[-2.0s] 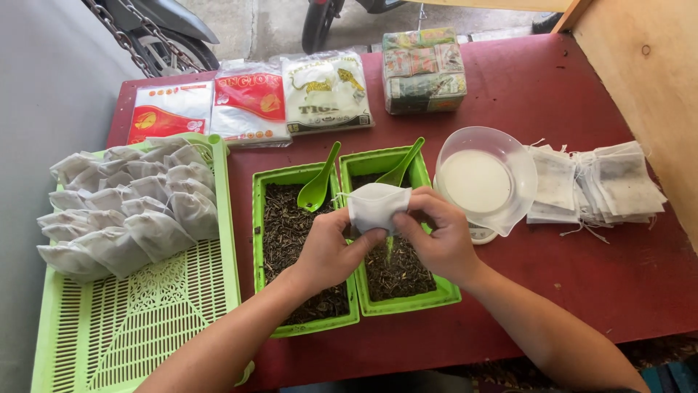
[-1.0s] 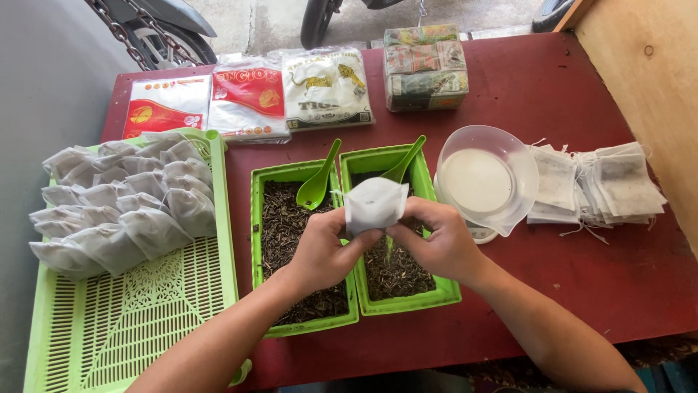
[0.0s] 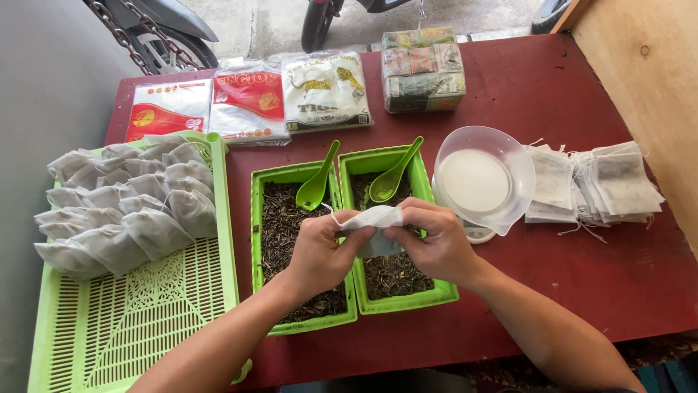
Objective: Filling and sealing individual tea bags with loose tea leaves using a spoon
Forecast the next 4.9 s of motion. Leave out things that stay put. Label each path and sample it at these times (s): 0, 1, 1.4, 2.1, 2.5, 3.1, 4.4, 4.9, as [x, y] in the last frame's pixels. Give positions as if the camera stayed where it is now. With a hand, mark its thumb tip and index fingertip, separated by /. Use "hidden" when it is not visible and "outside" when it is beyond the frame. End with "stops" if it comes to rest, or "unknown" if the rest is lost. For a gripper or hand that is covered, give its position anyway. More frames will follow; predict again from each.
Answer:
filled white drawstring tea bag: [375, 229] [507, 156] [477, 146] [469, 147] [465, 146] [472, 147] [489, 141] [489, 141]
left hand: [370, 226]/[375, 222] [497, 153]/[494, 154] [461, 142]/[450, 143] [452, 145]/[442, 140] [448, 142]/[443, 134] [453, 142]/[448, 132] [402, 238]/[428, 204] [395, 228]/[423, 194]
right hand: [382, 228]/[386, 232] [508, 144]/[514, 144] [490, 134]/[490, 135] [478, 142]/[477, 119] [477, 137]/[478, 132] [487, 137]/[493, 138] [387, 252]/[380, 240] [387, 244]/[378, 216]

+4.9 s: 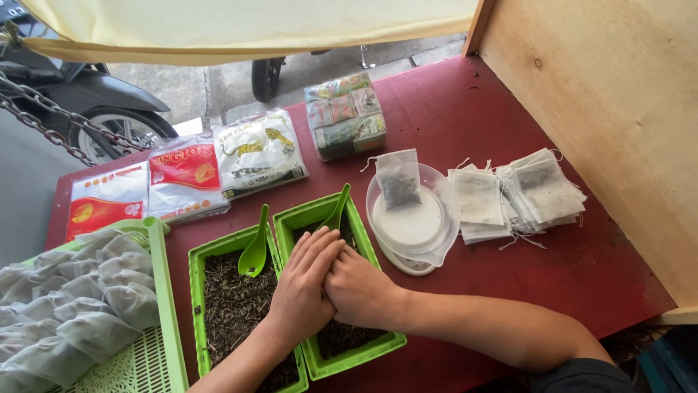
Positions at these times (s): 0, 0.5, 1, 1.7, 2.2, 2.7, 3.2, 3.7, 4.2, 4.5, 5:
filled white drawstring tea bag: [398, 180] [398, 180] [398, 180] [394, 185] [398, 180] [395, 181] [405, 179] [390, 184] [275, 264] [248, 287] [247, 292]
left hand: [325, 281]/[344, 242] [326, 277]/[341, 243] [325, 277]/[343, 239] [395, 168]/[391, 155] [390, 162]/[389, 146] [394, 171]/[391, 147] [399, 172]/[403, 160] [386, 184]/[387, 169] [265, 267]/[261, 246] [241, 286]/[238, 273] [216, 283]/[227, 288]
right hand: [329, 294]/[316, 267] [329, 292]/[311, 259] [327, 295]/[321, 267] [390, 179]/[389, 172] [411, 160]/[400, 140] [406, 159]/[396, 150] [412, 167]/[402, 164] [394, 168]/[386, 163] [271, 251]/[264, 250] [245, 277]/[229, 273] [244, 282]/[236, 279]

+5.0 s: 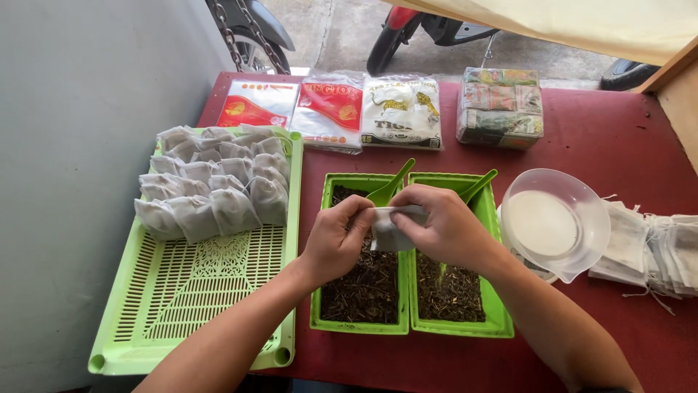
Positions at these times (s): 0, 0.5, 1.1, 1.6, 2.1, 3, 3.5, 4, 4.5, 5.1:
filled white drawstring tea bag: [393, 228] [390, 234] [395, 233] [400, 223] [411, 218] [392, 230] [394, 240] [366, 213] [245, 219] [250, 217]
left hand: [371, 209]/[377, 217] [376, 210]/[378, 221] [371, 220]/[366, 235] [349, 209]/[350, 229] [364, 207]/[362, 182] [374, 208]/[373, 219] [365, 196]/[372, 215] [363, 201]/[365, 190] [235, 211]/[237, 217] [241, 221]/[231, 220]
right hand: [395, 219]/[389, 212] [382, 218]/[377, 213] [385, 225]/[382, 225] [394, 214]/[392, 211] [405, 200]/[401, 198] [388, 220]/[383, 217] [389, 214]/[384, 214] [362, 192]/[356, 183] [234, 205]/[227, 201] [245, 202]/[244, 204]

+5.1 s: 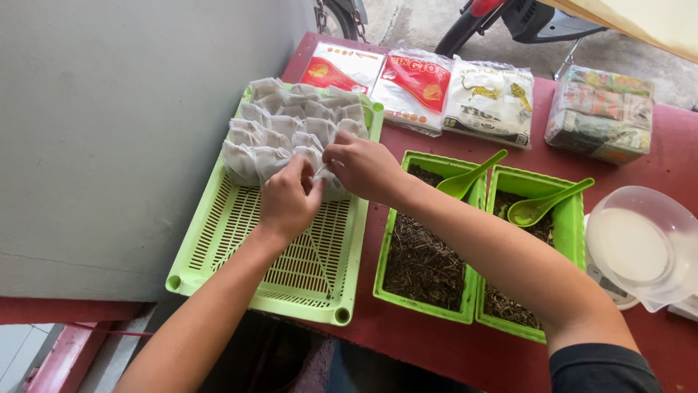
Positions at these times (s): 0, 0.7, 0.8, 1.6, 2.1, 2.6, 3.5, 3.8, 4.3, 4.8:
left hand: [322, 182]/[312, 178] [332, 196]/[325, 201] [333, 199]/[326, 204] [334, 197]/[328, 200] [454, 211]/[447, 204] [510, 234]/[507, 227] [472, 211]/[483, 196] [473, 206]/[482, 197] [477, 203]/[493, 193] [543, 228]/[578, 199]
right hand: [329, 164]/[328, 165] [334, 194]/[339, 193] [334, 200]/[341, 201] [345, 206]/[353, 208] [459, 213]/[463, 210] [519, 232]/[509, 231] [489, 230]/[494, 194] [488, 239]/[490, 205] [489, 243]/[490, 213] [559, 227]/[556, 217]

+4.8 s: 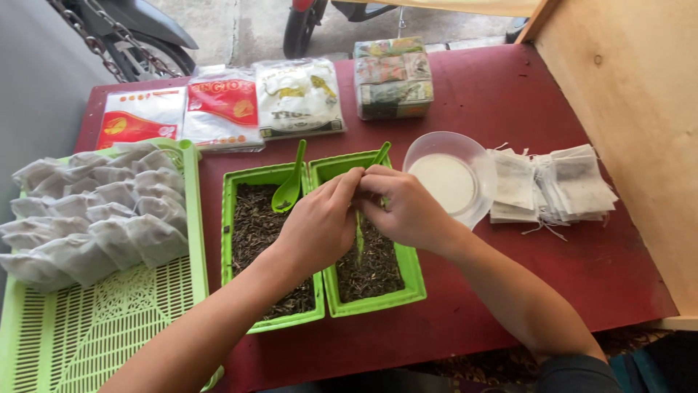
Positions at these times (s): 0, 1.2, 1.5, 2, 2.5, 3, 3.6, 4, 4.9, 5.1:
empty white drawstring tea bag: [511, 180] [511, 180] [512, 167] [517, 166] [538, 176] [454, 150] [311, 217] [299, 208] [297, 224] [298, 225]
left hand: [350, 207]/[362, 171] [505, 207]/[502, 190] [506, 198]/[500, 191] [515, 187]/[512, 185] [521, 174]/[523, 171] [434, 166]/[433, 148] [300, 206]/[293, 210] [304, 220]/[292, 193] [305, 220]/[305, 217] [305, 218]/[307, 218]
right hand: [358, 202]/[350, 195] [514, 202]/[521, 191] [512, 204]/[515, 199] [519, 189]/[522, 187] [541, 170]/[542, 168] [478, 142]/[487, 137] [321, 203]/[311, 162] [321, 192]/[316, 191] [310, 207]/[294, 198] [306, 219]/[291, 207]

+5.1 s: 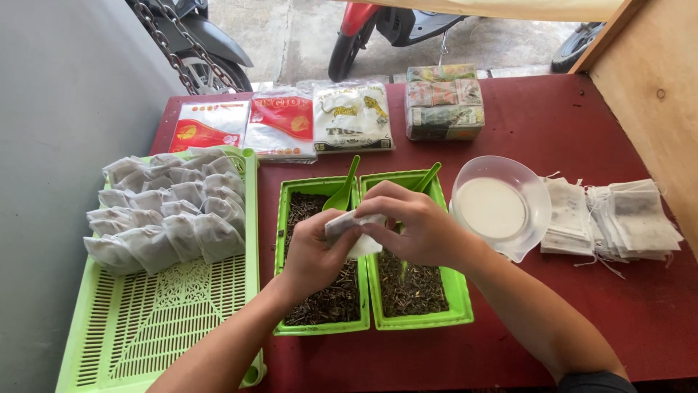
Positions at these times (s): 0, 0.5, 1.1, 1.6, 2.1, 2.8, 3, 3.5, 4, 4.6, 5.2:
empty white drawstring tea bag: [354, 233] [358, 241] [361, 238] [361, 235] [360, 240] [351, 228] [346, 230] [352, 231] [355, 208] [346, 225] [342, 223]
left hand: [359, 227]/[361, 227] [363, 229]/[363, 233] [364, 228]/[363, 235] [361, 231]/[361, 238] [361, 231]/[364, 237] [369, 235]/[353, 204] [365, 231]/[357, 209] [362, 235]/[353, 205] [350, 231]/[346, 191] [350, 232]/[333, 210] [352, 229]/[331, 215]
right hand: [363, 227]/[351, 214] [364, 229]/[356, 226] [362, 226]/[356, 222] [358, 227]/[351, 221] [362, 228]/[355, 227] [366, 220]/[368, 223] [366, 232]/[362, 239] [363, 241]/[369, 240] [368, 212]/[379, 221] [364, 251]/[352, 229] [350, 252]/[351, 237]

